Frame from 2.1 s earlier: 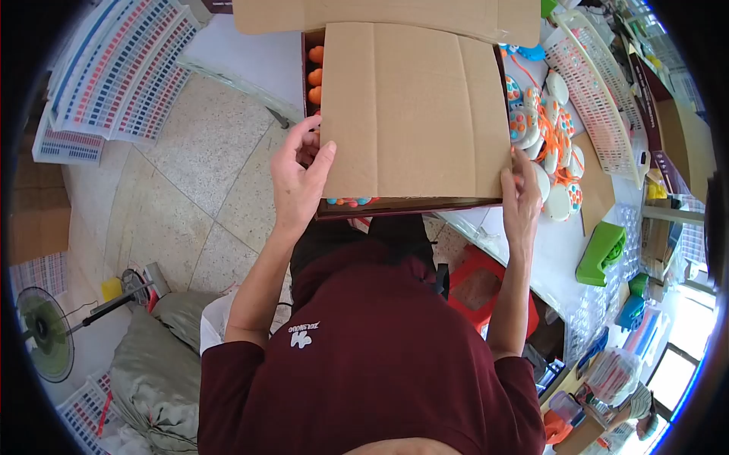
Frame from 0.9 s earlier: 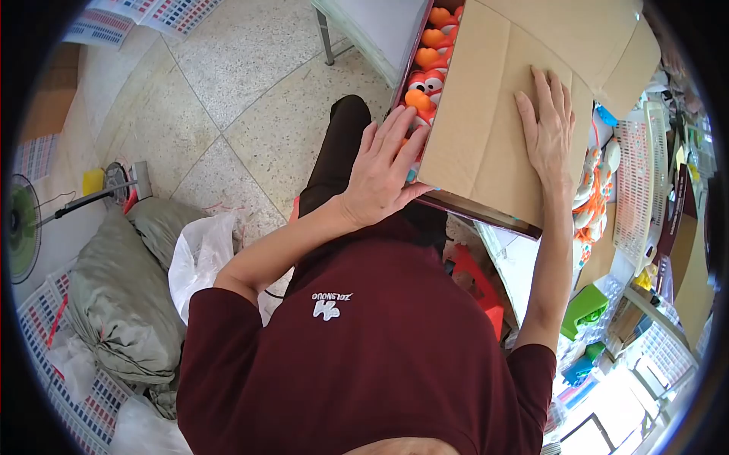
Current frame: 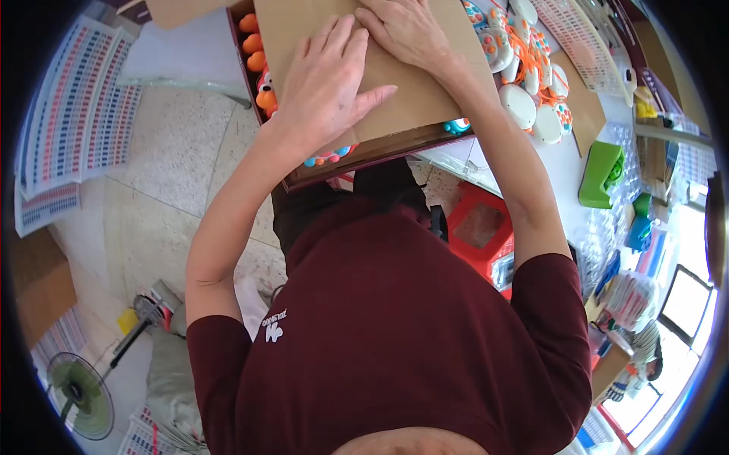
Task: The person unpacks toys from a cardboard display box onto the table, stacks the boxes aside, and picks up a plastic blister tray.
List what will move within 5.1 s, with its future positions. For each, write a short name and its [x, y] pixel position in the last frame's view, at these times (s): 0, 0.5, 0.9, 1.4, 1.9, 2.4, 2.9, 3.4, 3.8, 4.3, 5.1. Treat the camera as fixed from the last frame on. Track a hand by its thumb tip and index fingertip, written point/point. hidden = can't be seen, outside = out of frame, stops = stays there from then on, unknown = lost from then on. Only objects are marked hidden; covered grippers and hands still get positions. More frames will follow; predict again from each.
brown cardboard sheet: [376, 63] [381, 54] [376, 43] [417, 33] [410, 51] [404, 51] [389, 45] [378, 50] [377, 50] [374, 48] [347, 44]
left hand: [382, 85]/[363, 35] [386, 35]/[382, 1] [397, 23]/outside [404, 27]/outside [422, 21]/outside [424, 23]/outside [408, 23]/outside [406, 18]/outside [418, 26]/[402, 3] [418, 25]/outside [404, 21]/[389, 8]
right hand: [358, 13]/outside [391, 3]/outside [408, 1]/outside [568, 51]/[513, 3] [668, 342]/[674, 349] [646, 342]/[664, 335] [621, 383]/[625, 397] [578, 425]/[572, 436] [589, 450]/outside outside [369, 91]/[341, 61]

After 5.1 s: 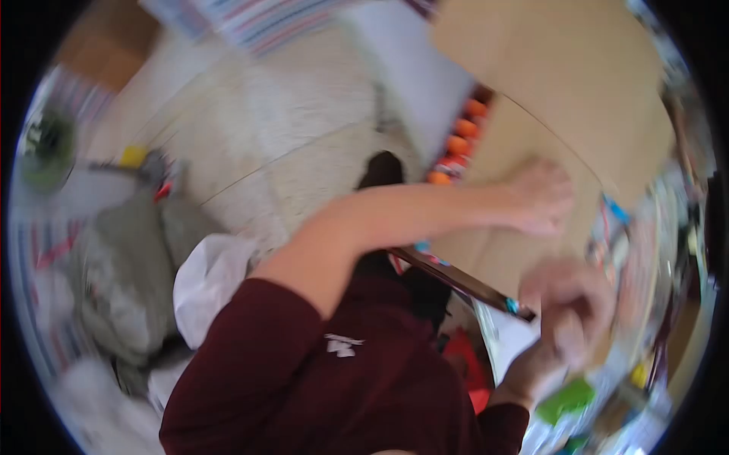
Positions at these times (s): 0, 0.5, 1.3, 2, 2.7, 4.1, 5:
brown cardboard sheet: [515, 199] [512, 213] [610, 267] [610, 321] [535, 213] [520, 208] [605, 308]
left hand: [558, 222]/[558, 204] [560, 225]/[575, 196] [586, 203]/[604, 168] [527, 266]/[548, 247] [507, 174]/[506, 147] [490, 170]/[489, 138] [483, 189]/[472, 152]
right hand: [562, 325]/[556, 284] [585, 279]/[592, 266] [615, 340]/[613, 327] [582, 380]/[582, 373] [586, 287]/[585, 276] [574, 271]/[591, 255] [577, 364]/[584, 363]

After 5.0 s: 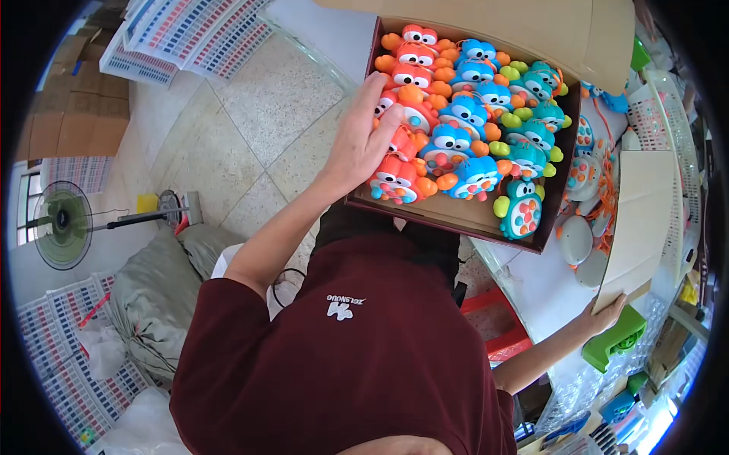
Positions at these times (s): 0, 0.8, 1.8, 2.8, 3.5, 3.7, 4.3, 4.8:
brown cardboard sheet: [636, 222] [643, 211] [621, 239] [621, 239] [622, 244] [625, 245] [486, 124] [367, 57]
left hand: [398, 109]/[381, 80] [399, 200]/[400, 136] [503, 179]/[532, 138] [493, 196]/[545, 162] [623, 233]/[611, 226] [614, 236]/[608, 240] [397, 95]/[408, 103] [267, 22]/[288, 9]
right hand: [616, 293]/[625, 291] [623, 281]/[621, 272] [554, 191]/[570, 179] [566, 134]/[579, 126] [597, 307]/[596, 310] [595, 310]/[603, 304] [568, 218]/[579, 200] [528, 213]/[545, 195]

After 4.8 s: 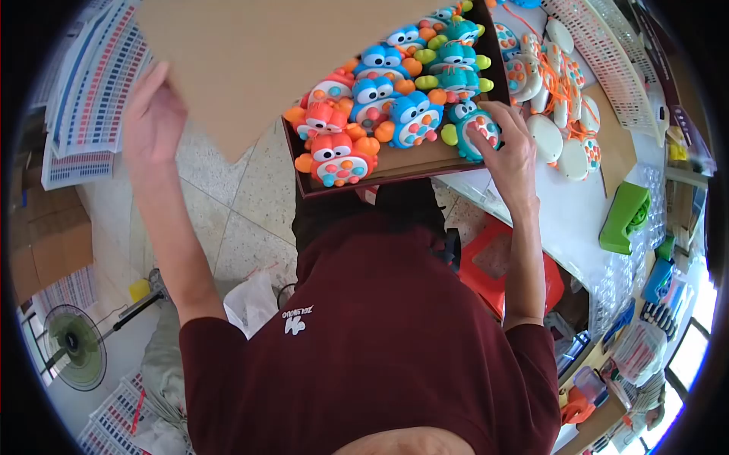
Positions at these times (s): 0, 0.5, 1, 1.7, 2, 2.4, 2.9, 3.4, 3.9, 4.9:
brown cardboard sheet: [256, 51] [175, 70] [181, 72] [204, 53] [210, 49] [275, 46] [276, 52] [274, 58] [277, 54] [381, 45]
left hand: [158, 65]/[172, 45] [126, 143]/[132, 118] [131, 154]/[135, 131] [141, 144]/[149, 124] [144, 142]/[152, 122] [173, 124]/[184, 103] [175, 127]/[187, 106] [177, 127]/[188, 110] [176, 129]/[185, 111] [281, 69]/[297, 67]
right hand: [480, 126]/[488, 102] [426, 130]/[436, 88] [355, 104]/[367, 56] [361, 103]/[373, 65] [369, 95]/[380, 56] [518, 89]/[526, 70] [457, 74]/[478, 38] [453, 74]/[476, 35] [451, 108]/[482, 59] [542, 62]/[545, 42]

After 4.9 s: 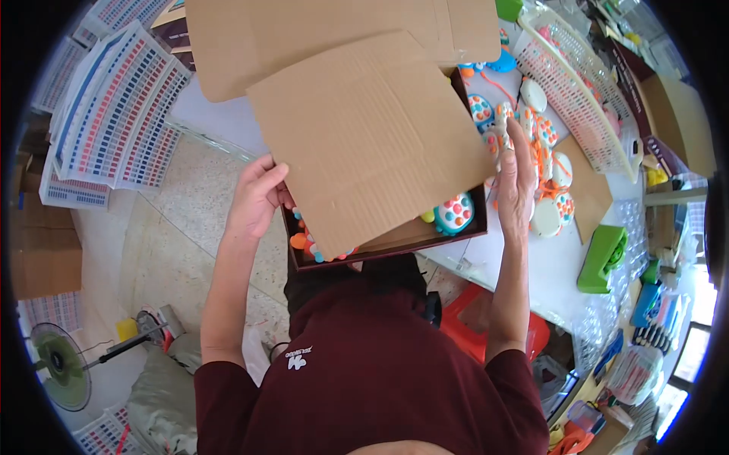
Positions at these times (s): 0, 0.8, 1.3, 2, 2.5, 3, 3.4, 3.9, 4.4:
brown cardboard sheet: [367, 139] [387, 156] [388, 154] [380, 146] [375, 147] [370, 149] [376, 139] [385, 139] [380, 151]
maroon cardboard toy display box: [376, 165] [378, 158] [371, 163] [372, 163] [357, 170] [341, 178] [333, 177] [338, 180] [354, 170]
left hand: [281, 160]/[294, 157] [209, 42]/[202, 40] [189, 36]/[195, 30] [193, 147]/[189, 130] unknown
right hand: [505, 149]/[511, 123] [352, 129]/[358, 93] [345, 122]/[357, 91] [426, 171]/[433, 138] unknown

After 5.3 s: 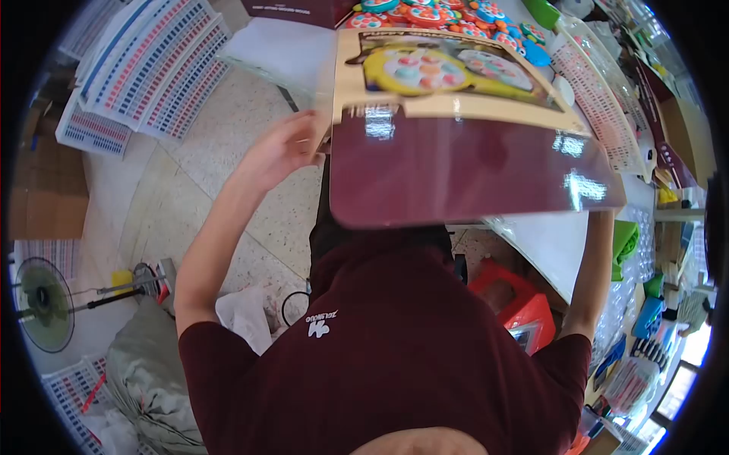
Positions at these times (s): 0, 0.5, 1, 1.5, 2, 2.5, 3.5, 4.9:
maroon cardboard toy display box: [456, 119] [416, 114] [449, 111] [474, 108] [451, 107] [424, 105] [442, 100] [441, 131]
left hand: [312, 113]/[327, 111] [330, 108]/[334, 97] [355, 89]/[341, 81] [336, 17]/[326, 31] [320, 38]/[317, 56] [315, 42]/[312, 65] [348, 129]/[344, 105] [364, 167]/[345, 166]
right hand: [588, 160]/[588, 148] [576, 118]/[559, 103] [572, 95]/[559, 92] [589, 34]/[579, 40] [588, 63]/[582, 66] [587, 80]/[582, 83] [550, 145]/[548, 133] [516, 169]/[522, 162]

